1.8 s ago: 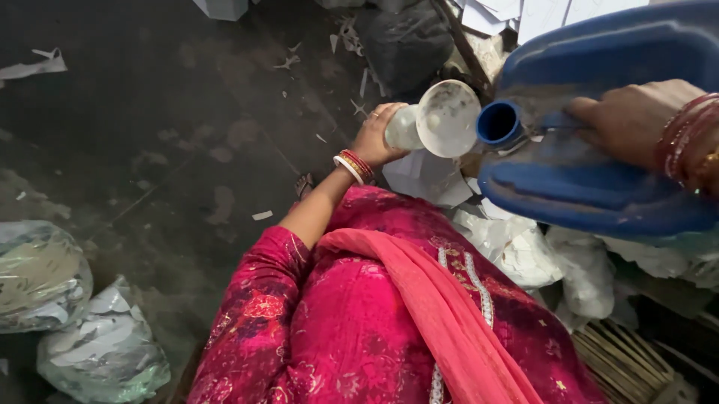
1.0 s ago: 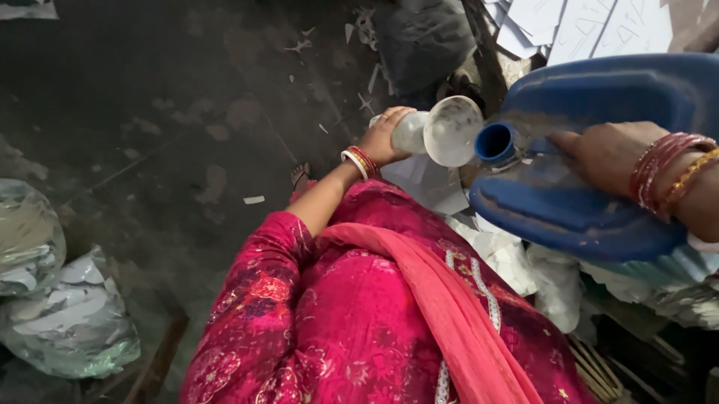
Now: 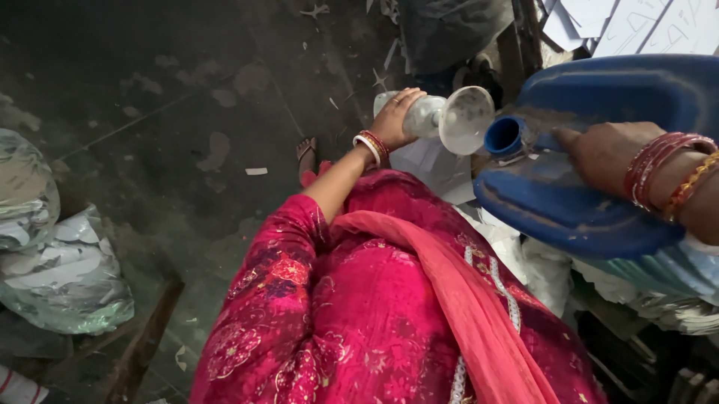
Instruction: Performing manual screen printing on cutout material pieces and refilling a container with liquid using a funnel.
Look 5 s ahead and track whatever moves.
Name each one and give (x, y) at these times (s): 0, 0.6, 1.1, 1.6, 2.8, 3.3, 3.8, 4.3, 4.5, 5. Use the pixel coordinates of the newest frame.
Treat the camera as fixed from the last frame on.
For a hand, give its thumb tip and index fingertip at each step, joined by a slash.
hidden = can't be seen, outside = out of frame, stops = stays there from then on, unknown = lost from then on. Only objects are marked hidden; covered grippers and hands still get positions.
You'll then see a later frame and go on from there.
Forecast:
right hand: (580, 157)/(564, 134) (566, 147)/(549, 127) (559, 148)/(546, 135) (559, 151)/(547, 137) (563, 152)/(545, 132) (559, 150)/(543, 135) (563, 152)/(543, 132) (560, 150)/(546, 137) (559, 149)/(547, 135) (559, 151)/(553, 144)

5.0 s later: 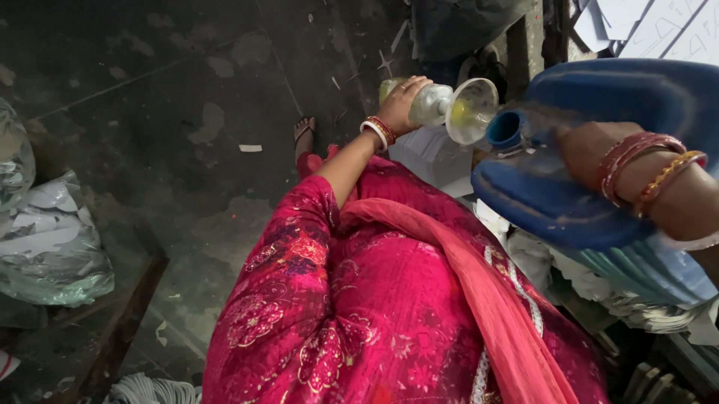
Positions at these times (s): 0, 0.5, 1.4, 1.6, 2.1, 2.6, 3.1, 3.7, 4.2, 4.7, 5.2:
right hand: (573, 150)/(565, 143) (566, 150)/(557, 138) (563, 149)/(558, 140) (561, 148)/(559, 140) (553, 143)/(560, 144) (556, 149)/(557, 144) (560, 154)/(559, 145) (557, 154)/(558, 144) (554, 148)/(557, 143) (558, 153)/(555, 143) (558, 153)/(556, 143)

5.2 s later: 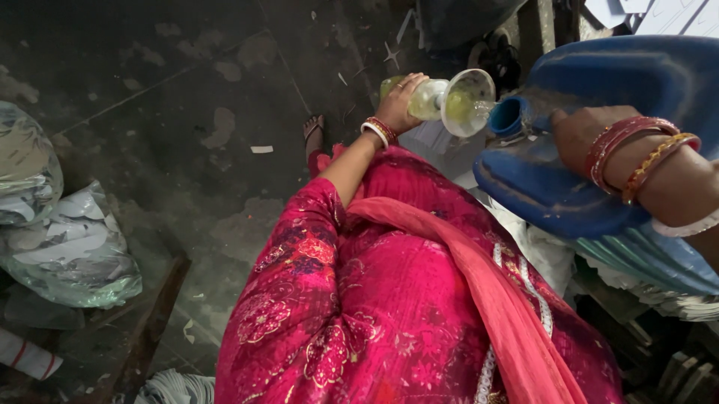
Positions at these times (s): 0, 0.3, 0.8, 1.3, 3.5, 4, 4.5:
blue plastic jerrycan: (602, 139) (603, 140) (602, 139) (602, 140) hidden outside outside
white plastic funnel: (467, 102) (467, 102) (467, 102) (468, 101) (701, 152) outside outside
small clear plastic bottle: (418, 97) (417, 97) (417, 97) (416, 97) (613, 145) (651, 147) outside
left hand: (430, 114)/(426, 74) (429, 115)/(424, 75) (429, 114)/(426, 75) (428, 113)/(424, 75) (597, 169)/(624, 109) (635, 178)/(668, 109) (700, 201)/outside

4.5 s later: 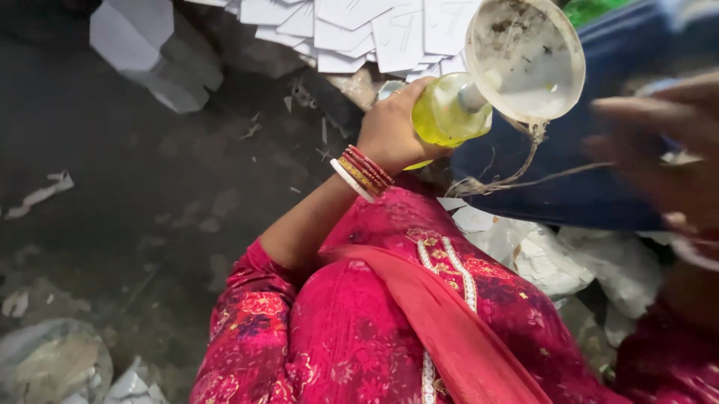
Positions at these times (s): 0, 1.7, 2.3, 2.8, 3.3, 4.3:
white plastic funnel: (522, 61) hidden (664, 106) hidden hidden hidden
small clear plastic bottle: (448, 112) (385, 110) (332, 115) (217, 103) (43, 106) outside
left hand: (454, 150)/(440, 82) (398, 141)/(377, 74) (350, 144)/(316, 86) (239, 132)/(195, 80) (81, 123)/(21, 93) outside

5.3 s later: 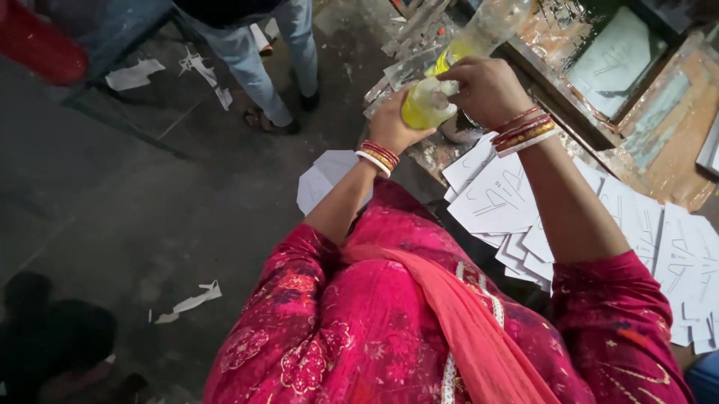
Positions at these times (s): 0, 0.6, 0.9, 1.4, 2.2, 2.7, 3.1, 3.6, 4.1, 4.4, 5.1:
small clear plastic bottle: (426, 104) (428, 101) (437, 98) (443, 89) (436, 94) (434, 97) (435, 99) (437, 102) (430, 101) stops
small white bottle cap: (447, 88) (438, 82) (440, 88) (446, 82) (441, 83) (440, 85) (442, 86) (445, 88) (432, 85) (430, 85) (437, 82)
small pale scrap strip: hidden hidden (468, 77) (471, 68) (449, 47) (453, 61) (429, 66) hidden hidden hidden hidden
left hand: (435, 129)/(415, 86) (434, 128)/(421, 86) (441, 126)/(428, 84) (443, 121)/(427, 73) (437, 124)/(418, 76) (435, 126)/(416, 78) (439, 127)/(422, 79) (438, 128)/(421, 80) (433, 129)/(416, 80) stops
right hand: (447, 98)/(441, 76) (444, 92)/(441, 78) (457, 95)/(448, 73) (464, 78)/(446, 66) (446, 60)/(440, 26) (446, 68)/(430, 39) (421, 82)/(418, 58) (434, 73)/(438, 60) (447, 95)/(459, 64) (437, 99)/(450, 78) (514, 143)/(528, 150)

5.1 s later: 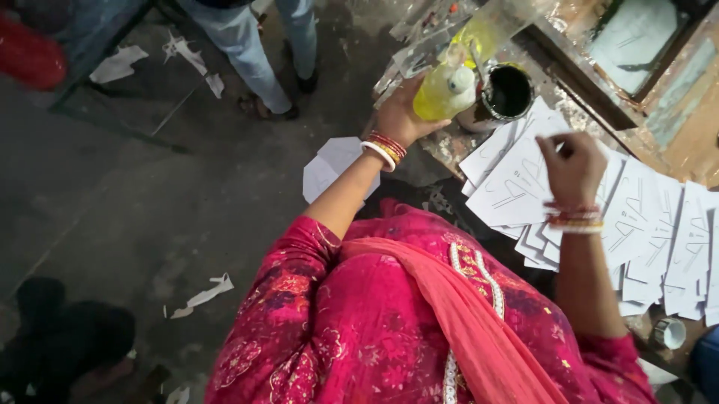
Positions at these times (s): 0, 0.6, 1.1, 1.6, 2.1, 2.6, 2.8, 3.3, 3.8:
small clear plastic bottle: (443, 93) (431, 88) (429, 94) stops
left hand: (447, 123)/(433, 72) (443, 113)/(424, 69) (437, 123)/(421, 74) (347, 181)/(339, 162) (291, 255)/(279, 246) (315, 312)/(318, 311) (283, 348)/(276, 340) (252, 355)/(247, 346) outside/(151, 403)
right hand: (539, 138)/(553, 145) (494, 206)/(500, 208) (465, 210)/(462, 205) (468, 234)/(464, 227) (471, 269)/(466, 261) (455, 344)/(451, 337) (441, 340)/(434, 332) (338, 325)/(332, 318) (220, 328)/(214, 323)

